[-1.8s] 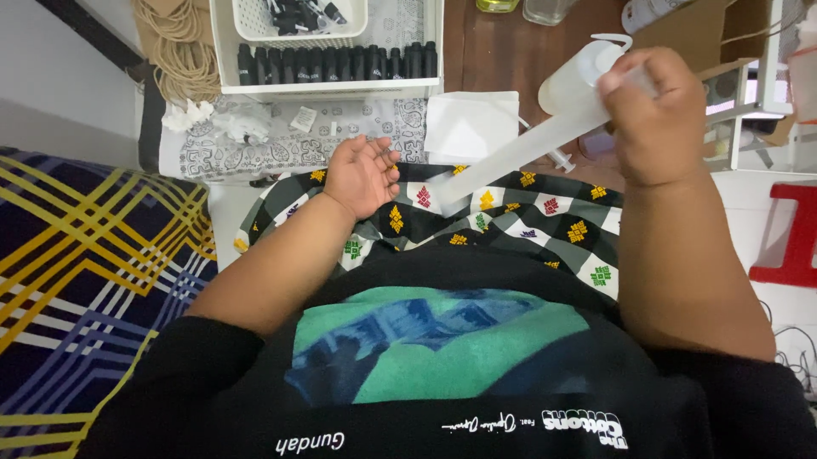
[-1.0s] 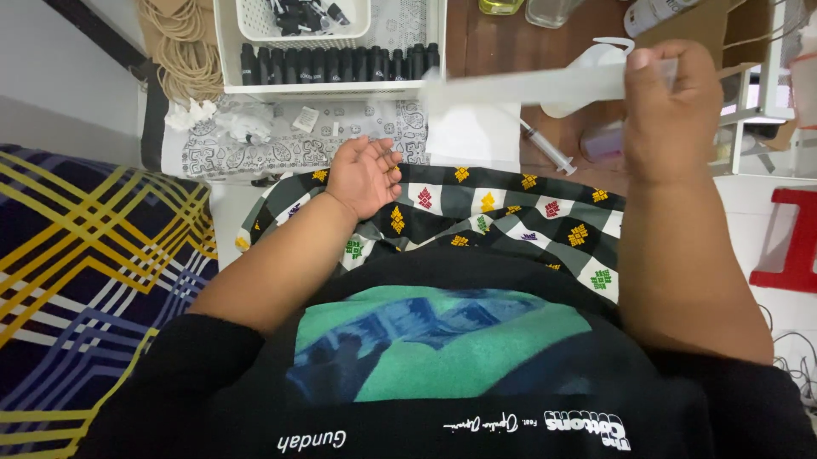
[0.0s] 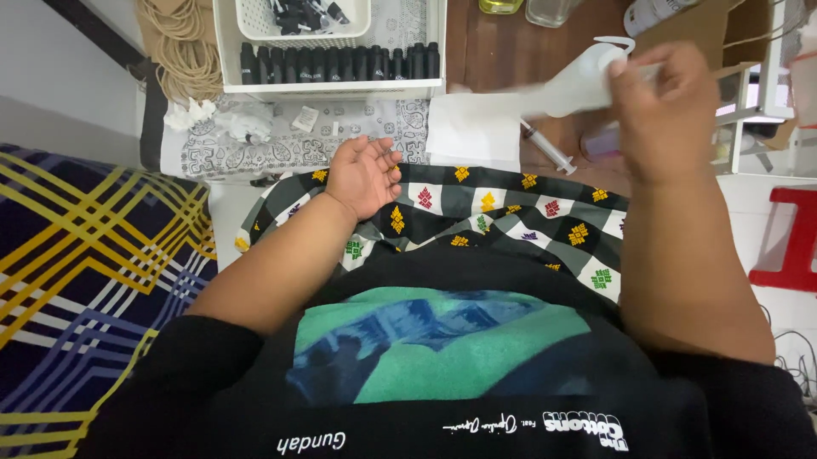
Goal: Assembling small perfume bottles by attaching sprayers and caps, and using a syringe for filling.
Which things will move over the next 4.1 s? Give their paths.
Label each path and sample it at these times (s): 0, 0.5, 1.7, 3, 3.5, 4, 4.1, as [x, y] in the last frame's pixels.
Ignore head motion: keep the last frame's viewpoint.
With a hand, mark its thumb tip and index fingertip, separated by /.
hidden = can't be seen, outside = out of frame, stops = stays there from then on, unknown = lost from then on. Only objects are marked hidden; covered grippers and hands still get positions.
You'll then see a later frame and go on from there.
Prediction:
translucent plastic graduated cylinder: [549, 98] [551, 134] [606, 138] [593, 149] stops
small black perfume bottle: [419, 61] [419, 61] [419, 61] hidden hidden [425, 48] [426, 42]
left hand: [366, 143]/[388, 144] [366, 143]/[388, 144] [362, 141]/[384, 143] [413, 62]/[405, 55] [420, 79]/[397, 62] [427, 63]/[411, 53] [431, 55]/[419, 45]
right hand: [617, 65]/[633, 74] [641, 63]/[642, 74] [634, 106]/[657, 96] [600, 131]/[619, 135] [601, 133]/[615, 140] [598, 134]/[610, 143] [596, 135]/[609, 142]

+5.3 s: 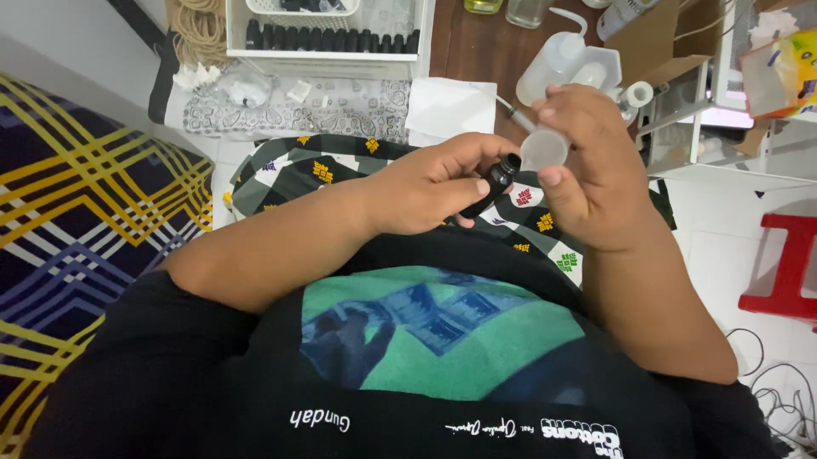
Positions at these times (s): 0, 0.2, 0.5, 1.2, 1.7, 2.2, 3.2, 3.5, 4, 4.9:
translucent plastic graduated cylinder: [571, 108] [564, 113] [577, 105] [584, 95] [582, 96] [581, 97] [576, 95] [574, 92] [570, 93] [560, 92]
small black perfume bottle: [490, 186] [485, 198] [485, 203] [477, 198] [478, 198] [478, 197] [477, 196] [476, 196] [475, 195] [446, 185]
left hand: [486, 186]/[522, 160] [480, 200]/[514, 169] [479, 205]/[511, 179] [475, 196]/[506, 174] [474, 200]/[503, 183] [475, 201]/[506, 182] [473, 202]/[501, 187] [471, 201]/[500, 185] [466, 198]/[498, 170] [462, 202]/[474, 181]
right hand: [553, 168]/[544, 116] [534, 178]/[526, 127] [524, 190]/[519, 140] [518, 190]/[510, 144] [514, 190]/[507, 150] [512, 193]/[505, 152] [509, 188]/[501, 154] [506, 190]/[498, 156] [495, 194]/[487, 163] [461, 213]/[456, 192]

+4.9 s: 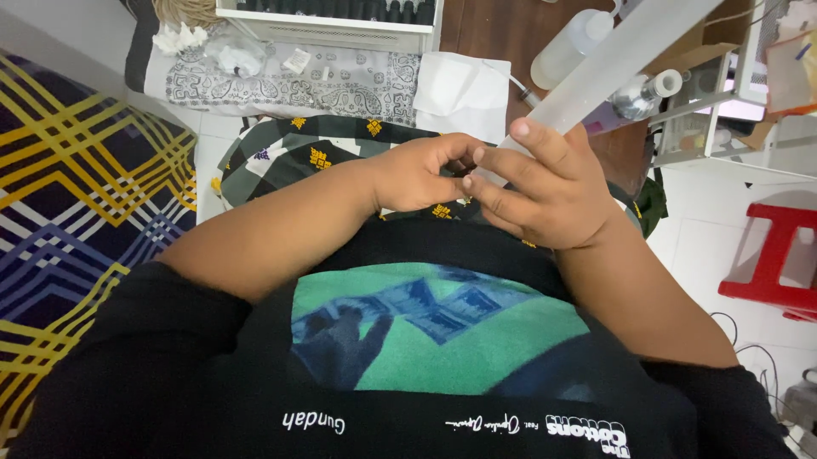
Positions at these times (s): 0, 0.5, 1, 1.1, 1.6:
translucent plastic graduated cylinder: [600, 74] [566, 74] [562, 91] [565, 92] [583, 117]
small black perfume bottle: [460, 170] [405, 131] [388, 115] stops
left hand: [476, 188]/[489, 166] [414, 146]/[419, 125] [395, 127]/[399, 104] stops
right hand: [481, 203]/[476, 180] [622, 76]/[612, 58] [612, 66]/[602, 54] [617, 67]/[611, 54] [625, 106]/[613, 95]

